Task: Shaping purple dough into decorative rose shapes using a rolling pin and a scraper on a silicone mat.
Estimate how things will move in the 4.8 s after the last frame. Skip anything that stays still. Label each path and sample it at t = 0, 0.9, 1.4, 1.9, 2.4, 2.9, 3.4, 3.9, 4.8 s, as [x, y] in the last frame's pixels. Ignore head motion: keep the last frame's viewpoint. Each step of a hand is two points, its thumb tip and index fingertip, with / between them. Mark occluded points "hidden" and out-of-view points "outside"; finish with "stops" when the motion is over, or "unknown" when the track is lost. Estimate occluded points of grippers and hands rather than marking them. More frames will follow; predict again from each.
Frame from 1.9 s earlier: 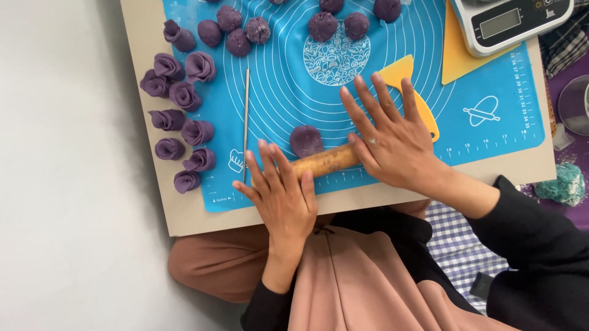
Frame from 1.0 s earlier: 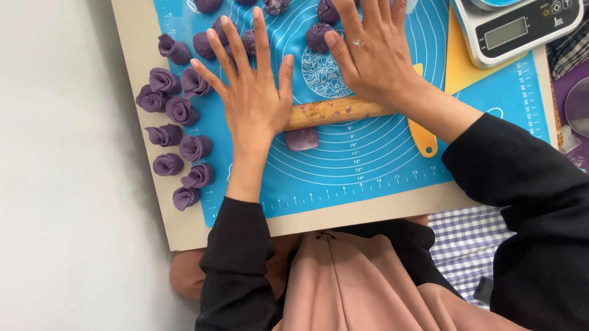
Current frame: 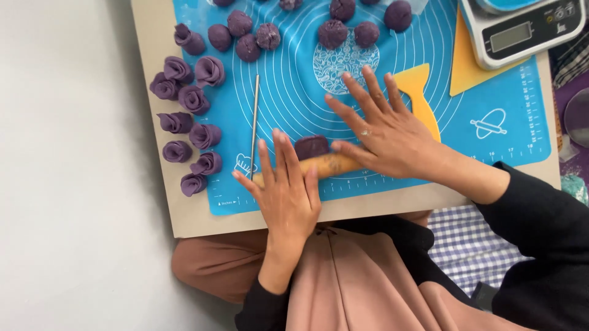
wooden rolling pin: [331, 165] [357, 185] [339, 129] [335, 143] [337, 160] [338, 178] [340, 192] [349, 159] [353, 130]
flattened purple dough piece: [311, 150] [331, 156] [328, 149] [324, 154] [319, 153] [322, 169] [321, 172] [327, 146] [333, 151]
left hand: [313, 168]/[283, 138] [325, 210]/[322, 183] [317, 146]/[305, 126] [300, 118]/[284, 71] [296, 149]/[279, 102] [300, 176]/[277, 139] [317, 210]/[299, 179] [307, 197]/[300, 170] [318, 129]/[296, 89]
right hand: [340, 147]/[332, 96] [345, 138]/[340, 128] [327, 92]/[318, 57] [319, 111]/[311, 65] [323, 144]/[312, 101] [333, 165]/[324, 122] [313, 166]/[314, 154] [366, 86]/[380, 90] [326, 80]/[309, 45]

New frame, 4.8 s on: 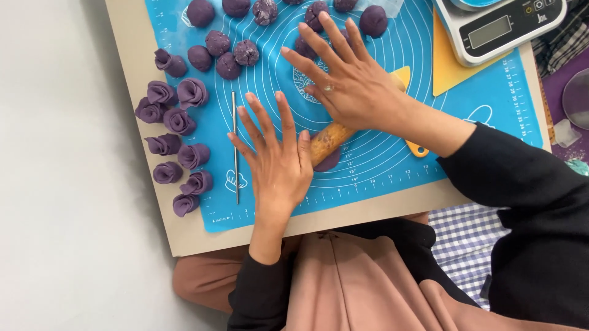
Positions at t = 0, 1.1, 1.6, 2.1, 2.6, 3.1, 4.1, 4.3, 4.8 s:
wooden rolling pin: [339, 131] [353, 170] [325, 151] [343, 155] [358, 166] [334, 160] [330, 152] [334, 162] [346, 177]
flattened purple dough piece: [322, 154] [324, 158] [322, 154] [327, 155] [327, 150] [310, 153] [309, 151] [310, 156] [314, 162]
left hand: [305, 133]/[279, 97] [322, 204]/[315, 177] [318, 194]/[302, 168] [338, 189]/[319, 180] [351, 203]/[328, 188] [316, 208]/[304, 174] [295, 144]/[280, 99] [301, 157]/[278, 117] [320, 189]/[295, 157]
right hand: [308, 85]/[287, 52] [377, 147]/[365, 130] [243, 106]/[218, 72] [272, 123]/[247, 87] [337, 158]/[307, 135] [303, 110]/[307, 92] [314, 129]/[292, 94] [322, 143]/[303, 106] [336, 177]/[320, 127]

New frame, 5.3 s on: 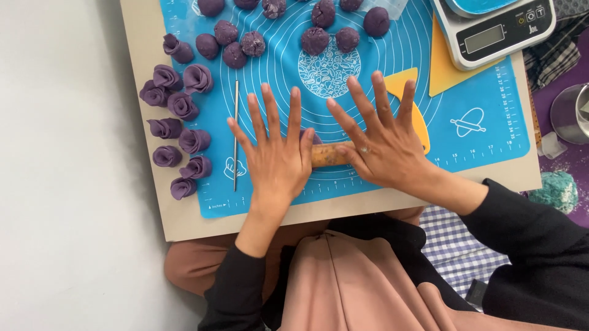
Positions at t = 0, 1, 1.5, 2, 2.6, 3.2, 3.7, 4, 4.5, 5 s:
wooden rolling pin: [339, 154] [328, 100] [326, 113] [299, 115] [295, 119] [312, 126] [330, 137] [292, 143] [257, 151] [263, 146]
flattened purple dough piece: [311, 147] [304, 112] [301, 139] [301, 139] [294, 137] [297, 142] [303, 138] stops
purple dough ball: [347, 40] [347, 40] [347, 40] [347, 40] [347, 40] [347, 40] [347, 40] [347, 40] [333, 9] [281, 7]
left hand: [311, 129]/[294, 91] [298, 13]/outside [285, 52]/[263, 16] [289, 162]/[272, 129] [294, 167]/[278, 141] [311, 170]/[296, 150] [328, 187]/[328, 150] [297, 204]/[272, 170] [266, 205]/[247, 175] [269, 204]/[250, 169]
right hand: [336, 143]/[329, 102] [331, 38]/outside [329, 127]/[325, 98] [327, 109]/[291, 103] [227, 92]/[207, 62] [260, 103]/[238, 76] [300, 110]/[282, 81] [319, 80]/[306, 67] [331, 23]/outside outside

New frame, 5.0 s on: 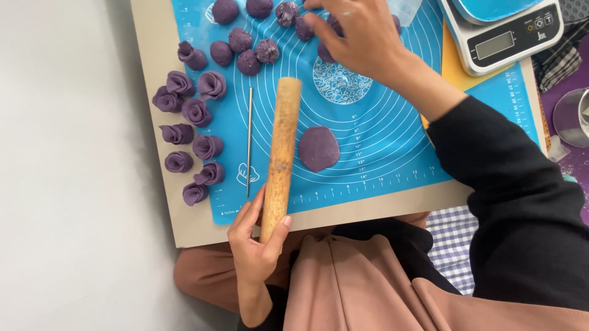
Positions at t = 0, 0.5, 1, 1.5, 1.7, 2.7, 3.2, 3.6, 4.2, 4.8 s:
wooden rolling pin: [281, 162] [345, 148] [350, 146] [343, 107] [349, 103] [343, 140] [333, 153] [339, 174] [341, 200] [338, 196]
flattened purple dough piece: [318, 149] [318, 149] [324, 154] [314, 143] [315, 143] [315, 154] [309, 162] [308, 164] [307, 166] [313, 144]
left hand: [287, 221]/[268, 185] [314, 181]/[318, 149] [323, 122]/[313, 87] [305, 53]/[274, 17] [299, 41]/[271, 9] [328, 78]/[316, 43] [321, 112]/[307, 75] [320, 152]/[300, 118] [312, 213]/[318, 187] [310, 208]/[319, 189]
right hand: [308, 17]/[309, 9] [384, 143]/[366, 117] [374, 150]/[376, 122] [358, 107]/[359, 78] [356, 109]/[360, 80] [360, 151]/[377, 126] [360, 157]/[349, 109] [362, 191]/[346, 147] [312, 160]/[296, 141] [347, 137]/[339, 145]

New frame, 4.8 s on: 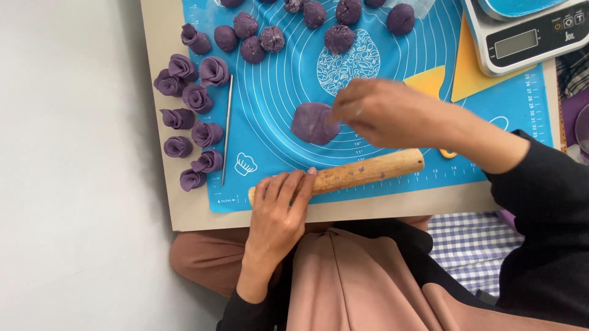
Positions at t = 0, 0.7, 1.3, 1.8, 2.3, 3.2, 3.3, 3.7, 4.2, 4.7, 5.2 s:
wooden rolling pin: [337, 177] [349, 103] [350, 123] [355, 146] [351, 169] [336, 147] [335, 146] [343, 120] [341, 92] [344, 84] [344, 92]
flattened purple dough piece: [316, 123] [320, 121] [320, 120] [323, 128] [326, 135] [328, 132] [325, 131] [329, 124] stops
left hand: [307, 188]/[318, 169] [315, 85]/[308, 70] [309, 104]/[302, 50] [323, 141]/[305, 97] [320, 190]/[305, 156] [297, 166]/[293, 124] [301, 163]/[285, 117] [323, 126]/[278, 85] [314, 69]/[281, 25] [311, 46]/[288, 2] [312, 62]/[293, 19]
right hand: [350, 117]/[341, 125] [349, 61]/[343, 22] [358, 104]/[345, 64] [365, 143]/[359, 98] [379, 183]/[358, 147] [350, 142]/[356, 121] [340, 149]/[329, 106] [333, 94]/[325, 52] [334, 38]/outside outside [336, 25]/outside

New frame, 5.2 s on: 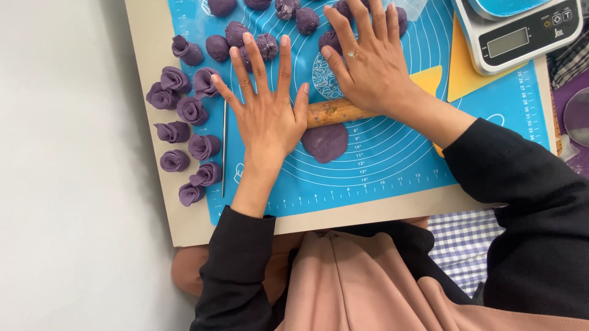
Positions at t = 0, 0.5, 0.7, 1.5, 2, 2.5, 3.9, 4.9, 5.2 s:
wooden rolling pin: [339, 110] [337, 135] [339, 149] [341, 162] [340, 163] [347, 190] [334, 153] [333, 183] [337, 195]
flattened purple dough piece: [324, 139] [327, 150] [328, 154] [323, 167] [319, 161] [319, 161] [326, 160] [322, 174] [325, 178]
left hand: [306, 82]/[284, 42] [314, 125]/[279, 90] [320, 154]/[282, 123] [318, 184]/[297, 158] [321, 185]/[298, 160] [317, 218]/[310, 190] [313, 123]/[290, 82] [310, 170]/[289, 123] [316, 192]/[295, 141]
right hand: [327, 47]/[325, 9] [328, 102]/[321, 58] [334, 127]/[329, 82] [328, 173]/[323, 176] [326, 119]/[311, 110] [345, 162]/[330, 132] [350, 128]/[325, 97] [352, 172]/[329, 134] [357, 188]/[335, 148]

